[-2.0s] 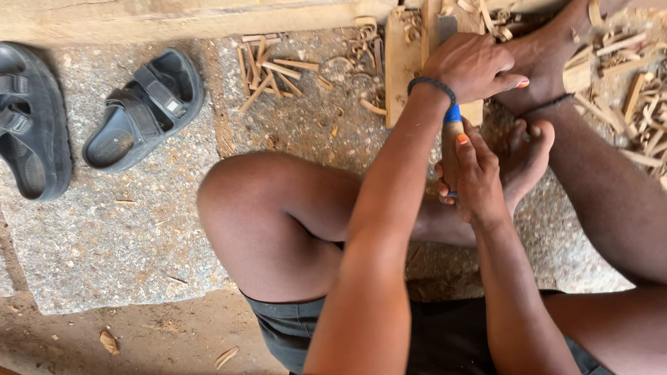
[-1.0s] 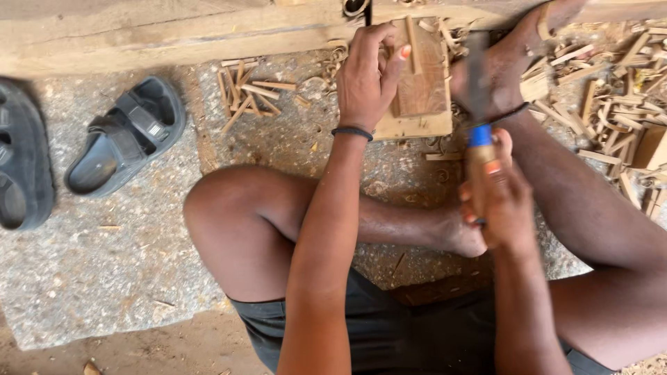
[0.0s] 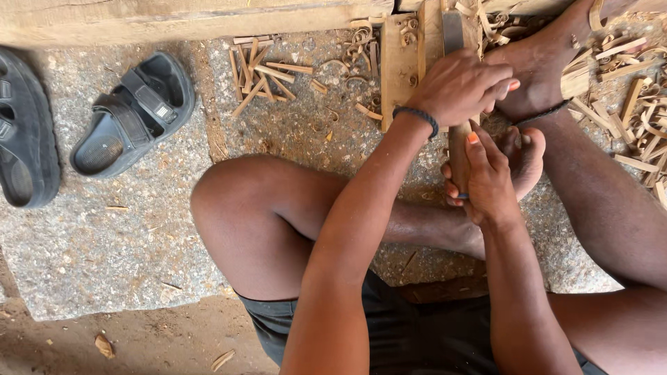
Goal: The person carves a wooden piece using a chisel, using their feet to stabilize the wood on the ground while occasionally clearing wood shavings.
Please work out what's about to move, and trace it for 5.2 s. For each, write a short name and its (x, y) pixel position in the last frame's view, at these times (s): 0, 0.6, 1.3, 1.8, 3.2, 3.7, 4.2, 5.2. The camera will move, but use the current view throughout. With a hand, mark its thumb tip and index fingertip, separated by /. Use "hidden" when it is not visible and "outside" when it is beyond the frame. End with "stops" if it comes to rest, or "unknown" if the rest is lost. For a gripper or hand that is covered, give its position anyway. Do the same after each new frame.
chisel with wooden handle and blue collar: (457, 107) (521, 100) (531, 165) (515, 164) (464, 154) (460, 151) (447, 116) (485, 156)
thin wooden strip: (473, 46) (473, 46) (466, 46) (462, 33) (447, 26) stops
left hand: (508, 88)/(497, 90) (488, 96)/(485, 66) (449, 84)/(431, 53) (453, 77)/(436, 54) (551, 124)/(511, 124) (541, 107)/(500, 114) (523, 89)/(496, 81) (563, 130)/(526, 126)
right hand: (474, 137)/(457, 127) (527, 134)/(504, 136) (534, 200)/(516, 191) (521, 178)/(503, 177) (498, 71)/(496, 76) (492, 73)/(503, 72) (494, 67)/(494, 59) (505, 181)/(487, 176)

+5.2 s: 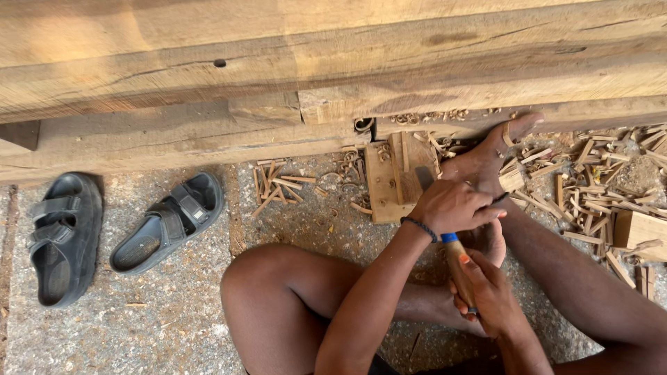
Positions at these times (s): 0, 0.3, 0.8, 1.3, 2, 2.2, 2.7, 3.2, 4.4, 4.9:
chisel with wooden handle and blue collar: (448, 236) (449, 241) (445, 243) (434, 234) (418, 219) (418, 209) (417, 205) (504, 192) (429, 235) (495, 191)
left hand: (501, 215)/(477, 213) (501, 217)/(475, 219) (497, 217)/(469, 219) (481, 201)/(457, 206) (473, 187)/(457, 181) (474, 182)/(445, 183) (470, 170)/(449, 167) (415, 161)/(401, 146) (472, 206)/(467, 172) (419, 164)/(397, 141)
right hand: (464, 256)/(452, 254) (465, 260)/(450, 264) (462, 261)/(449, 262) (449, 257)/(437, 264) (424, 238)/(415, 241) (424, 227)/(416, 232) (424, 216)/(412, 218) (507, 214)/(486, 212) (440, 255)/(430, 257) (493, 213)/(482, 211)

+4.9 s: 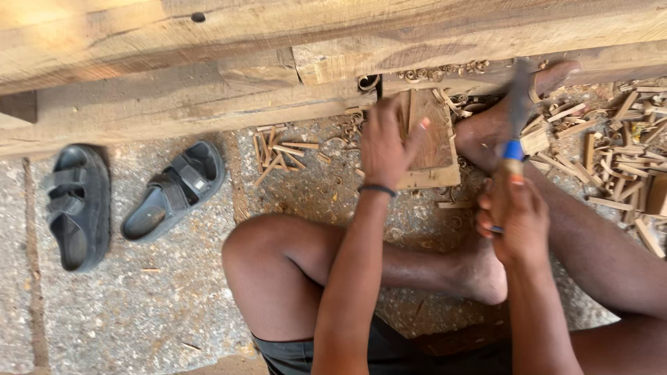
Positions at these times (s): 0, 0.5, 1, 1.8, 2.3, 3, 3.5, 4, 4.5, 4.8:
chisel with wooden handle and blue collar: (513, 151) (572, 170) (611, 172) outside outside outside outside outside (542, 225) (539, 228)
square wooden block: (658, 195) (658, 195) (658, 195) (658, 195) (658, 195) outside outside (577, 126) stops
large pile of wooden sticks: (617, 151) (617, 151) (617, 151) (617, 151) (617, 151) (617, 151) (617, 151) (617, 151) (617, 151) outside
left hand: (428, 123)/(403, 98) (369, 121)/(360, 125) (300, 115)/(285, 98) (601, 142)/(600, 138) (633, 164)/(641, 157) outside outside outside (529, 158)/(543, 147) (522, 169)/(529, 157)
right hand: (509, 177)/(497, 174) (566, 205)/(552, 209) (601, 205)/(581, 197) outside outside outside outside outside outside outside

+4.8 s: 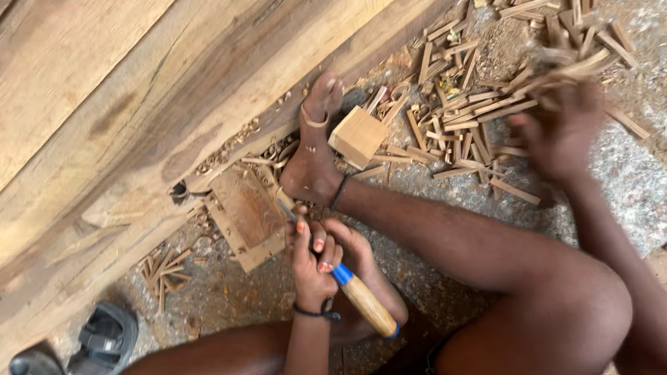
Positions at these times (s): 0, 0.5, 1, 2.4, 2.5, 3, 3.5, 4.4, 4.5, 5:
chisel with wooden handle and blue collar: (342, 274) (332, 275) (337, 260) (357, 278) (367, 270) (450, 259) outside outside (654, 233) (468, 245)
thin wooden strip: hidden hidden hidden hidden hidden hidden hidden (488, 142) (429, 162) (224, 220)
large pile of wooden sticks: (500, 99) (504, 107) (473, 96) (464, 106) (457, 103) stops
left hand: (297, 231)/(302, 214) (289, 234)/(291, 216) (298, 223)/(302, 209) (316, 227)/(318, 215) (330, 222)/(332, 211) (418, 193)/(414, 185) (477, 140)/(478, 128) (482, 155)/(487, 145) (433, 174)/(424, 162) (264, 210)/(251, 209)
right hand: (532, 118)/(566, 99) (589, 12)/outside (466, 106)/(466, 71) (515, 197)/(549, 133) (491, 210)/(513, 150) (542, 231)/(545, 162) (622, 283)/(636, 261) (588, 256)/(617, 244) (579, 259)/(607, 246) (478, 275)/(492, 265)

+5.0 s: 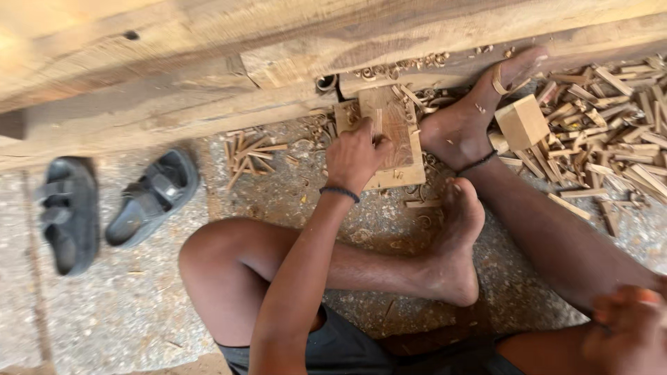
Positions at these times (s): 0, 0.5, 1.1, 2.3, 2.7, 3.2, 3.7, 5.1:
chisel with wooden handle and blue collar: (623, 249) (484, 213) (432, 207) (397, 208) (391, 204) (381, 185) (374, 154) (377, 166)
thin wooden strip: (377, 123) (355, 106) (354, 99) (328, 103) (328, 103) (328, 103) hidden hidden
left hand: (386, 137)/(368, 131) (376, 109)/(356, 128) (378, 124)/(350, 84) (450, 199)/(453, 148) (439, 174)/(419, 178) (433, 151)/(410, 161) (427, 117)/(409, 122) (418, 134)/(418, 129)
right hand: (623, 278)/(640, 275) (467, 249)/(477, 245) (430, 243)/(439, 221) (407, 227)/(406, 206) (401, 227)/(401, 205) (382, 211)/(387, 186) (370, 181)/(376, 159) (384, 192)/(389, 170)

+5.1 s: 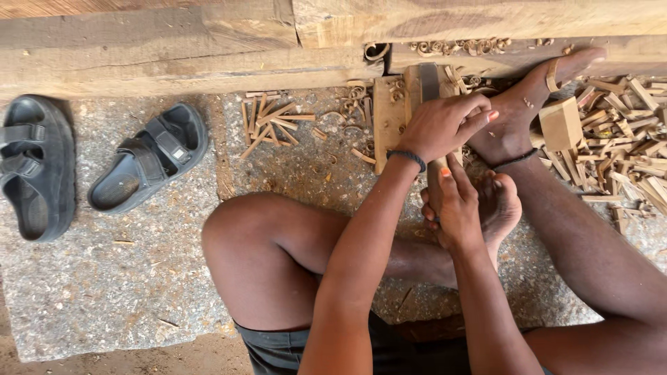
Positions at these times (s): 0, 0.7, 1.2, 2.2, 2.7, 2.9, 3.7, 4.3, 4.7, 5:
chisel with wooden handle and blue collar: (435, 146) (556, 172) (541, 174) (453, 187) (450, 182) (444, 178) (426, 150) (454, 164) (466, 186) (462, 189)
left hand: (488, 118)/(483, 113) (433, 116)/(422, 88) (423, 104)/(412, 87) (518, 163)/(482, 159) (512, 154)/(480, 152) (505, 143)/(477, 144) (495, 129)/(462, 126) (515, 144)/(494, 130) (530, 174)/(492, 165) (523, 174)/(487, 171)
right hand: (447, 175)/(447, 153) (553, 201)/(559, 174) (540, 204)/(543, 177) (472, 210)/(460, 189) (469, 202)/(456, 183) (462, 199)/(450, 180) (436, 179)/(429, 159) (467, 191)/(459, 167) (483, 212)/(472, 187) (479, 214)/(468, 190)

